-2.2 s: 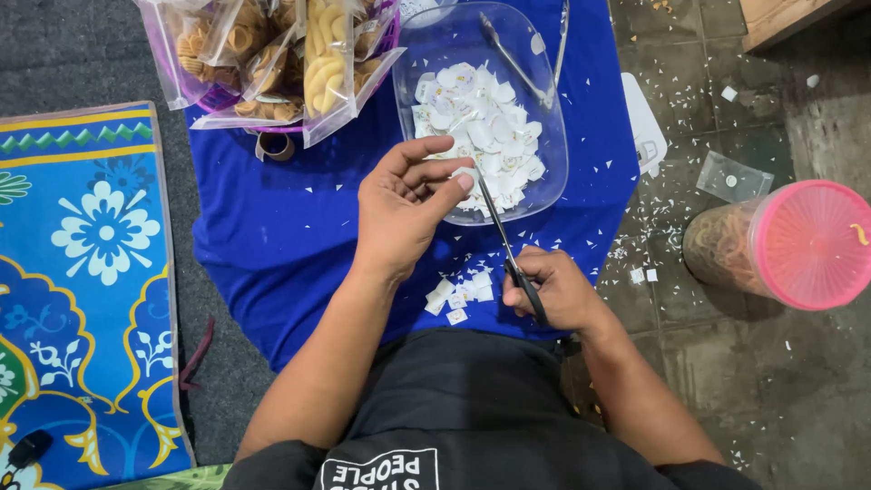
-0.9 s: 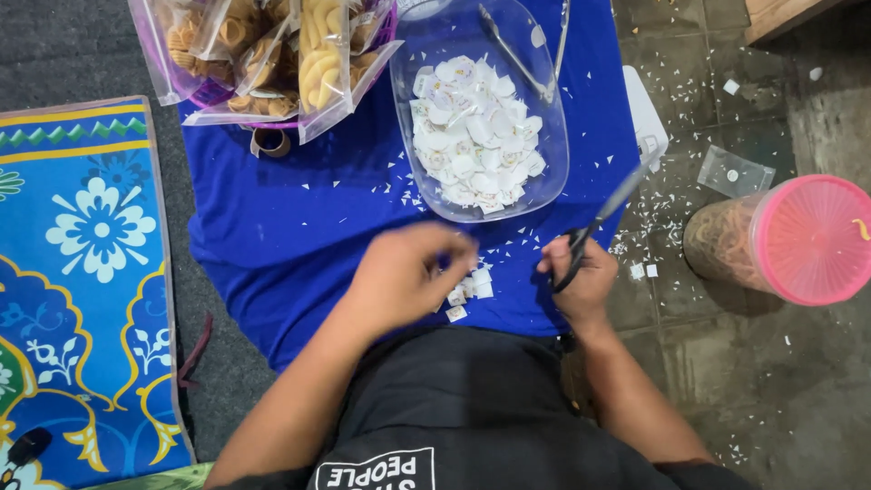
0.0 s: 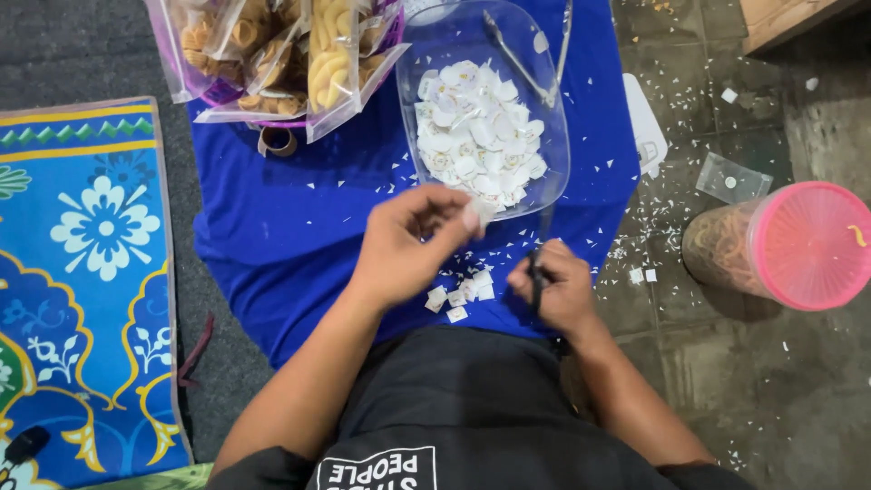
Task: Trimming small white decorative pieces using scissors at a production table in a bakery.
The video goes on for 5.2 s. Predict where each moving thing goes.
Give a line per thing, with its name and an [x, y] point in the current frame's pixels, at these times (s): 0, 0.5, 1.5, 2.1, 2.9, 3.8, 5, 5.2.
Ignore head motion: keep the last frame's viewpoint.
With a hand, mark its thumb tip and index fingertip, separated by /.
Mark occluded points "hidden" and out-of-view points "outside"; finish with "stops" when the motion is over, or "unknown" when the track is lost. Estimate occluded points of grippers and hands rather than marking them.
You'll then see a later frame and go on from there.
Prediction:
black-handled scissors: [542, 245] [514, 245] stops
small white paper label: [480, 212] [481, 174] [478, 176] [468, 165] [473, 165] [475, 161] [472, 165] [465, 165]
left hand: [481, 220]/[476, 200] [473, 176]/[468, 166] [471, 176]/[467, 166] [465, 174]/[453, 139] [476, 172]/[472, 158] [469, 165]/[461, 149] [464, 164]/[457, 148] [464, 168]/[461, 142]
right hand: [507, 275]/[517, 275] [502, 301]/[501, 291] [496, 303]/[503, 302] [495, 302]/[505, 301] [499, 297]/[507, 297] [497, 291]/[508, 295] stops

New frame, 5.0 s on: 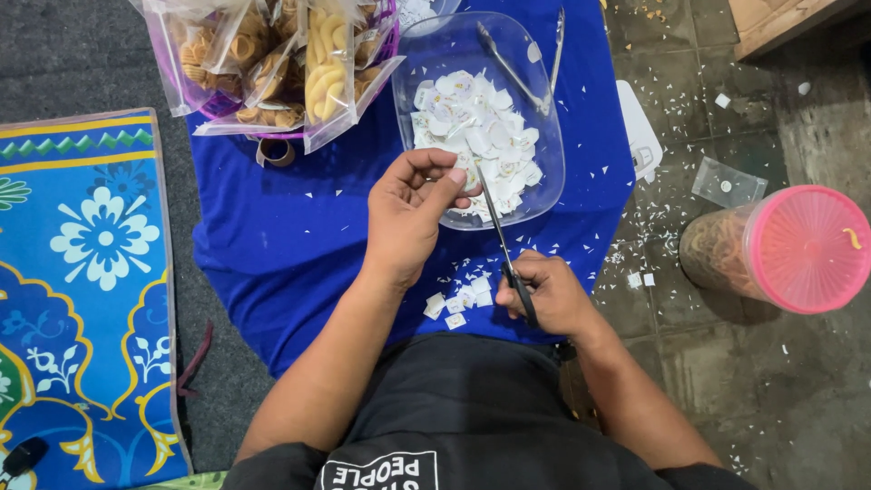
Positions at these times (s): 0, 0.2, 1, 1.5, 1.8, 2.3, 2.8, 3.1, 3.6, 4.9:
black-handled scissors: [505, 250] [507, 252] [507, 254] [505, 254] [520, 249] [568, 255] [560, 259] [548, 253] [506, 271] [514, 260]
small white paper label: hidden hidden hidden hidden hidden hidden hidden [469, 262] [471, 199] [460, 187]
left hand: [459, 173]/[452, 157] [460, 177]/[456, 152] [464, 177]/[460, 162] [468, 180]/[465, 165] [472, 174]/[472, 154] [452, 293]/[453, 282] [440, 306]/[439, 302] [468, 267]/[466, 252] [467, 195]/[459, 190] [459, 184]/[455, 181]
right hand: [491, 299]/[503, 304] [493, 297]/[505, 302] [497, 309]/[504, 307] [492, 305]/[507, 306] [498, 289]/[510, 292] [526, 267]/[537, 275] [523, 263]/[531, 272] [515, 270]/[527, 277] [499, 328]/[496, 316] [499, 308]/[512, 310]

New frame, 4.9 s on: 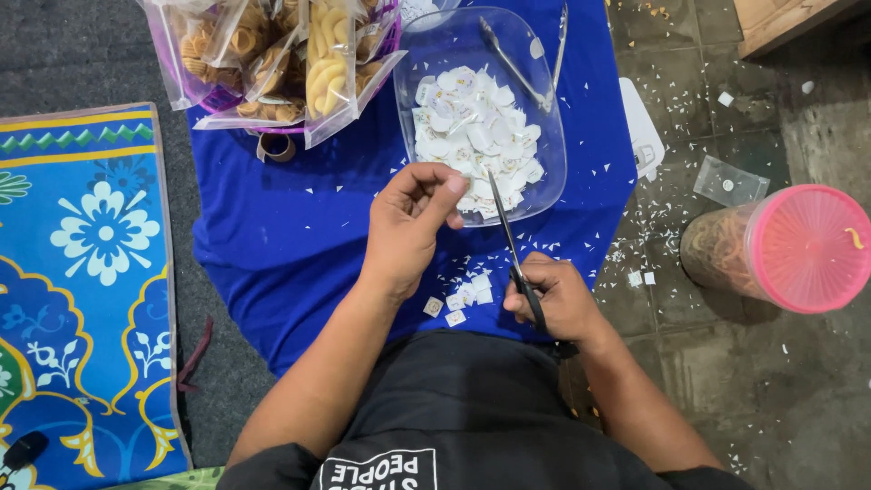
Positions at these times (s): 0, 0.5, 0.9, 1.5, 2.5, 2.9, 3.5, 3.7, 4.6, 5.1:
black-handled scissors: [514, 256] [510, 256] [511, 259] [511, 256] [575, 197] [569, 201] [512, 261] [509, 256] [504, 250] [500, 252]
small white paper label: [461, 182] [465, 183] [474, 189] [470, 196] [502, 216] [494, 229] [468, 184] [471, 185] [462, 169] [462, 172]
left hand: [460, 179]/[456, 176] [459, 185]/[466, 187] [467, 193]/[473, 188] [464, 196]/[468, 179] [494, 213]/[492, 199] [492, 232]/[488, 211] [466, 180]/[459, 173] [468, 182]/[460, 175] [452, 172]/[448, 151] [449, 174]/[453, 163]
right hand: [500, 304]/[512, 307] [499, 310]/[503, 308] [499, 312]/[504, 308] [496, 309]/[508, 306] [509, 234]/[515, 227] [503, 235]/[514, 234] [506, 326]/[502, 304] [504, 321]/[503, 304] [494, 305]/[497, 303] [491, 311]/[486, 301]

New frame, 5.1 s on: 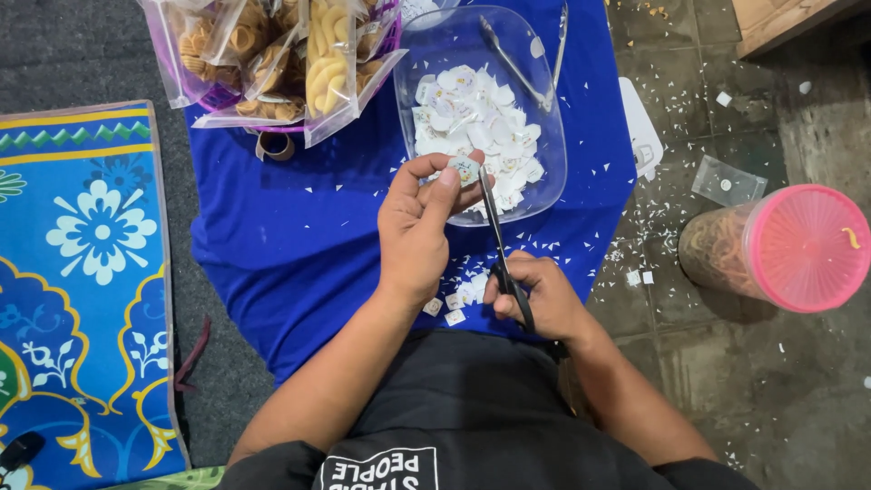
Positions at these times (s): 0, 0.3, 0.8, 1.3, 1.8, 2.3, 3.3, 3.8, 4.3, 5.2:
black-handled scissors: [501, 252] [500, 255] [501, 253] [500, 254] [538, 239] [564, 259] [565, 258] [559, 258] [554, 254] [510, 256]
small white paper label: hidden hidden hidden hidden hidden hidden hidden [478, 274] [471, 174] [482, 174]
left hand: [451, 173]/[455, 162] [453, 177]/[457, 167] [457, 176]/[458, 165] [451, 179]/[454, 171] [483, 159]/[474, 150] [474, 305]/[479, 279] [439, 297]/[446, 292] [473, 283]/[474, 269] [474, 178]/[467, 157] [473, 176]/[463, 163]
right hand: [492, 310]/[487, 301] [494, 311]/[488, 301] [489, 310]/[491, 303] [488, 312]/[491, 303] [506, 276]/[512, 277] [524, 265]/[531, 271] [528, 263]/[534, 272] [525, 263]/[533, 272] [522, 263]/[532, 272] [493, 306]/[500, 299]

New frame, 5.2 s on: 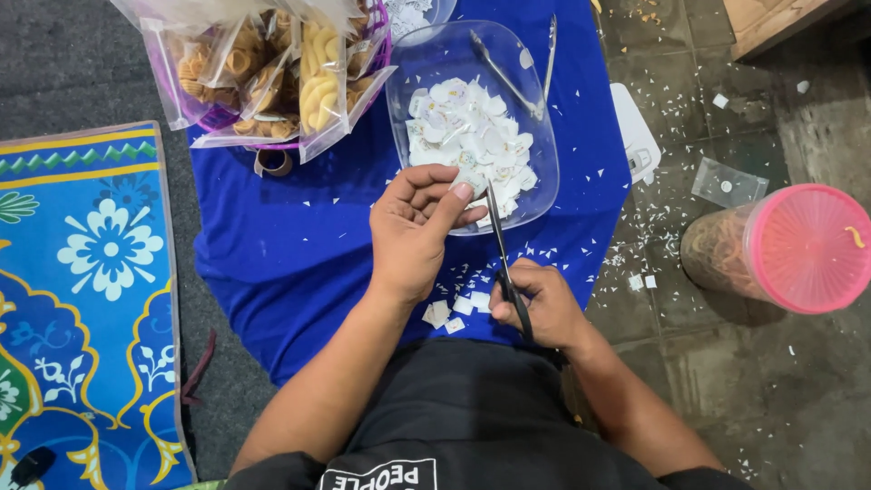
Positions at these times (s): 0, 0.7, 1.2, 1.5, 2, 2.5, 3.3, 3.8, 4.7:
black-handled scissors: [504, 264] [500, 257] [500, 256] [513, 247] [502, 259] [500, 254] [504, 253] [503, 249] [494, 257]
small white paper label: [471, 185] [469, 184] [474, 202] [461, 181] [465, 180] [466, 184] [472, 188] [455, 177] [459, 183]
left hand: [462, 187]/[453, 175] [463, 186]/[451, 171] [475, 200]/[470, 190] [462, 184]/[460, 164] [458, 179]/[450, 170] [461, 183]/[451, 163] [470, 187]/[465, 169] [448, 181]/[456, 161] [449, 178]/[441, 175]
right hand: [487, 315]/[496, 307] [481, 304]/[497, 309] [482, 303]/[500, 307] [489, 295]/[499, 297] [484, 310]/[495, 303] [485, 304]/[500, 305] [487, 304]/[502, 305] [484, 300]/[494, 301] [476, 305]/[488, 306]

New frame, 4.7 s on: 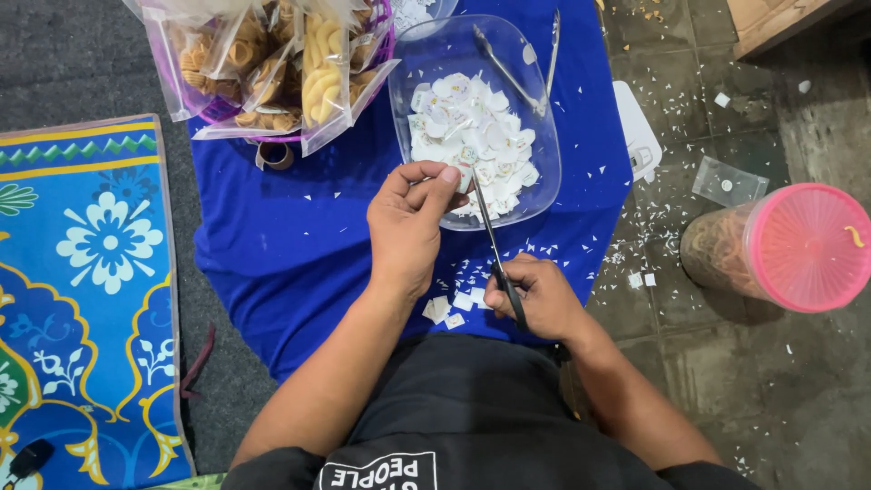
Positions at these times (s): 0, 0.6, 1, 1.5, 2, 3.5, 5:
black-handled scissors: [495, 252] [499, 250] [498, 251] [557, 226] [558, 179] [518, 248] [549, 274]
small white paper label: [461, 177] [463, 179] [464, 182] [475, 193] [489, 215] [479, 171] hidden
left hand: [452, 172]/[443, 169] [457, 172]/[446, 168] [459, 177]/[447, 171] [472, 191]/[469, 179] [485, 210]/[473, 196] [480, 183]/[455, 168] [445, 303]/[442, 298]
right hand: [477, 300]/[489, 301] [486, 300]/[501, 303] [487, 300]/[504, 306] [508, 278]/[508, 269] [491, 219]/[500, 218] [502, 302]/[513, 296] [517, 280]/[526, 281]

